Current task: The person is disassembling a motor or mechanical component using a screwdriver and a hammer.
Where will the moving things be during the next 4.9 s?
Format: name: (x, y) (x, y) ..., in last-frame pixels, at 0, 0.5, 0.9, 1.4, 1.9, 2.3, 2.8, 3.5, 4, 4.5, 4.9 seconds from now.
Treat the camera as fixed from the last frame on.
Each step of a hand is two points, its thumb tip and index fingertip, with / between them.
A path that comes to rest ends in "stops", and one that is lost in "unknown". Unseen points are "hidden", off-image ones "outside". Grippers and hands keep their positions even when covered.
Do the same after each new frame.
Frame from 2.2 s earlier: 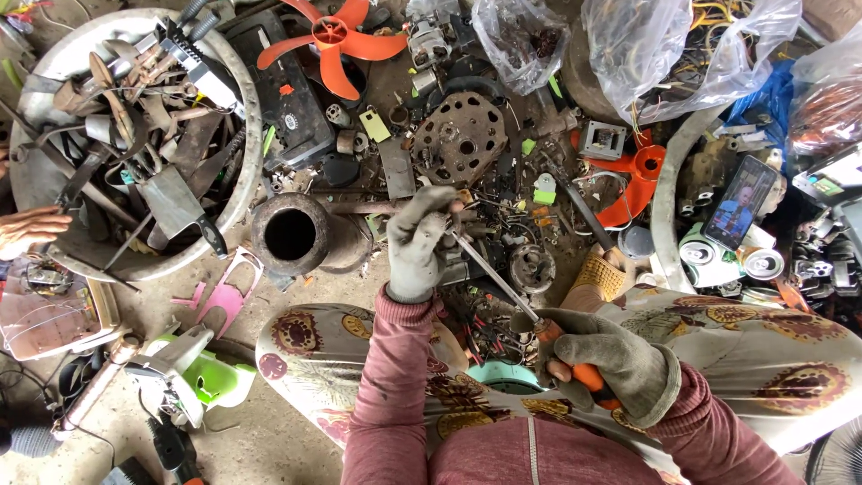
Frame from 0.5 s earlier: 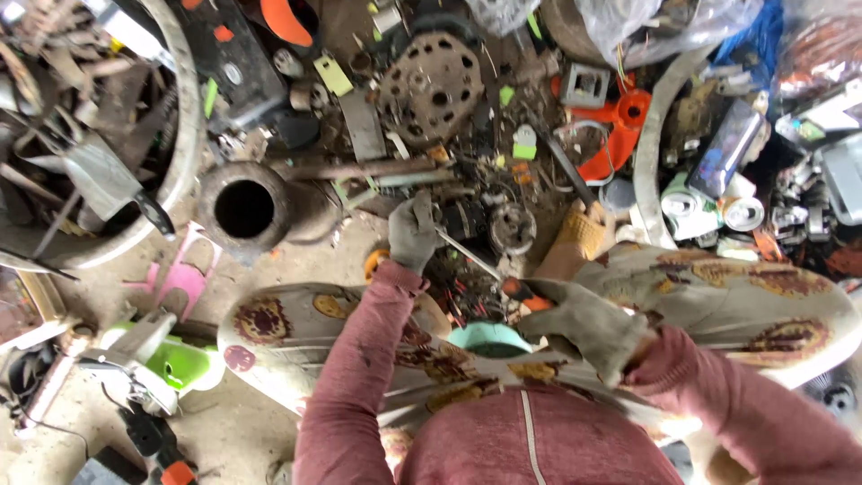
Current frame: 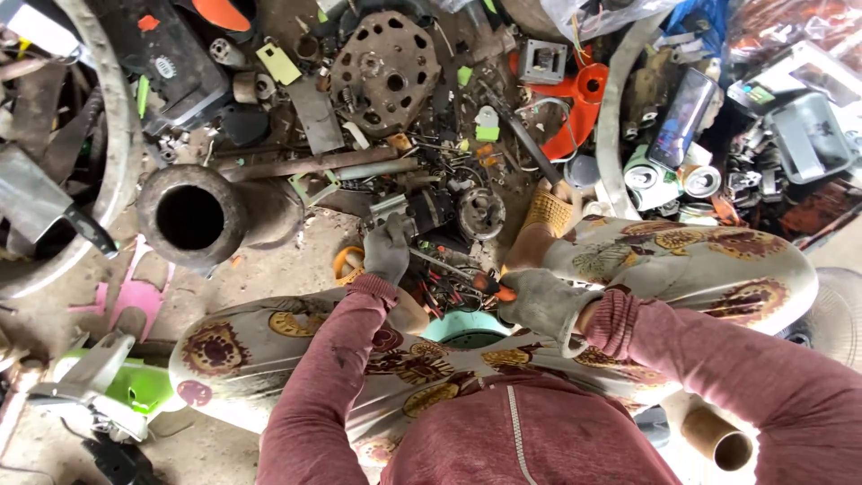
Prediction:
orange-handled screwdriver: (471, 278) (478, 264) (494, 250) (514, 251) (536, 185) (480, 140) (478, 207) (451, 189) hidden hidden hidden
small metal motor component: (389, 212) (390, 214) (404, 216) (382, 227) (404, 267) (381, 249) (370, 218) (378, 186) (411, 200) (426, 186) (439, 145)
left hand: (397, 218)/(407, 231) (403, 219)/(408, 235) (407, 208)/(421, 216) (401, 226)/(380, 189) (437, 265)/(389, 233) (407, 255)/(370, 221) (371, 203)/(363, 172) (393, 200)/(367, 160) (410, 202)/(384, 162) (421, 189)/(406, 131) (427, 147)/(418, 95)
right hand: (503, 314)/(497, 299) (527, 283)/(522, 274) (513, 289)/(517, 256) (524, 291)/(524, 275) (497, 262)/(492, 226) (463, 231)/(455, 210) (478, 227)/(478, 208) (458, 228)/(473, 215) (441, 216)/(455, 185) (452, 215)/(464, 180) (452, 173)/(466, 113)

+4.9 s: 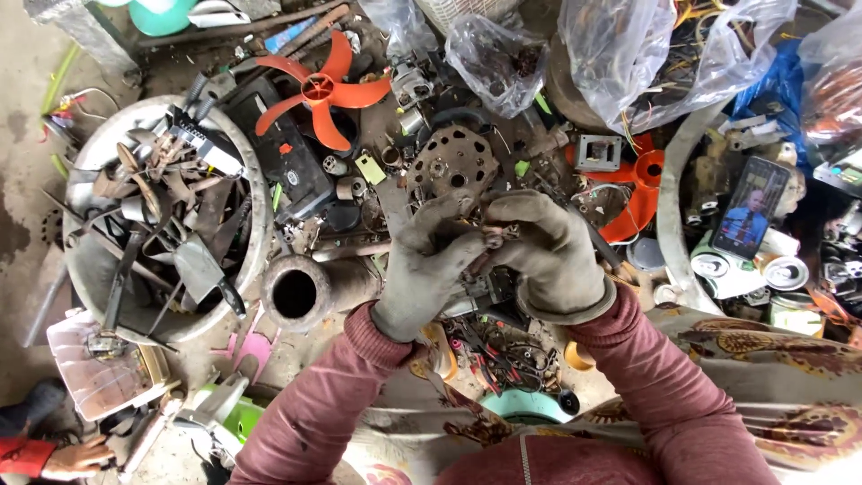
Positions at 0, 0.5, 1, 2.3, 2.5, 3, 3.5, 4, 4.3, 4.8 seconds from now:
small metal motor component: (481, 241) (541, 225) (599, 232) (637, 221) (639, 221) (639, 223) (636, 220) (631, 216) (628, 216) (620, 216)
left hand: (474, 242)/(468, 207) (542, 205)/(546, 173) (611, 210)/(625, 181) (638, 226)/(654, 171) (636, 227)/(651, 170) (635, 238)/(652, 176) (641, 245)/(652, 171) (627, 224)/(646, 172) (626, 217)/(641, 164) (617, 203)/(637, 159)
right hand: (490, 262)/(497, 219) (566, 226)/(564, 205) (620, 249)/(631, 215) (669, 236)/(672, 219) (670, 236)/(669, 221) (674, 242)/(668, 224) (683, 237)/(665, 216) (669, 232)/(659, 214) (655, 228)/(652, 210) (649, 232)/(649, 208)

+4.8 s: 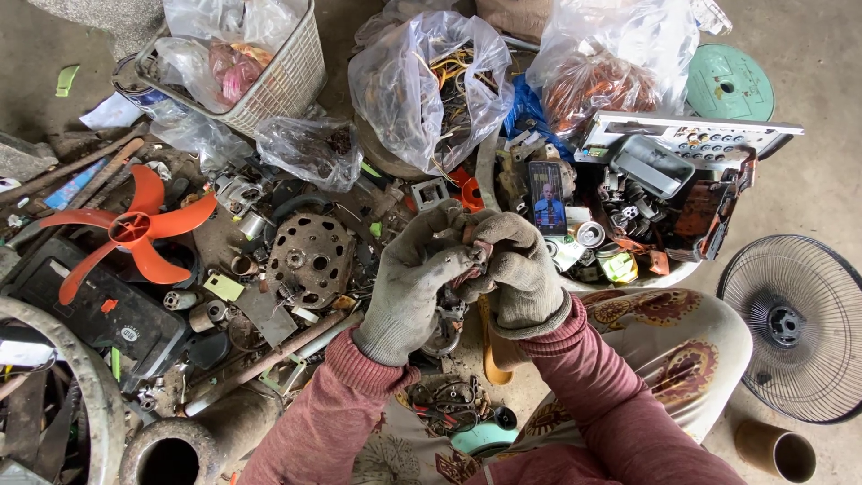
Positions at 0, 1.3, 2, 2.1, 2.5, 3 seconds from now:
small metal motor component: (469, 259) (427, 235) (434, 247) (433, 245) (442, 241) (446, 241)
left hand: (461, 251)/(460, 209) (410, 221)/(393, 168) (410, 255)/(392, 182) (412, 260)/(393, 180) (428, 253)/(405, 184) (418, 242)/(389, 175)
right hand: (495, 264)/(486, 244) (452, 278)/(421, 220) (470, 271)/(450, 229) (473, 270)/(455, 229) (488, 242)/(447, 224) (492, 217)/(437, 206)

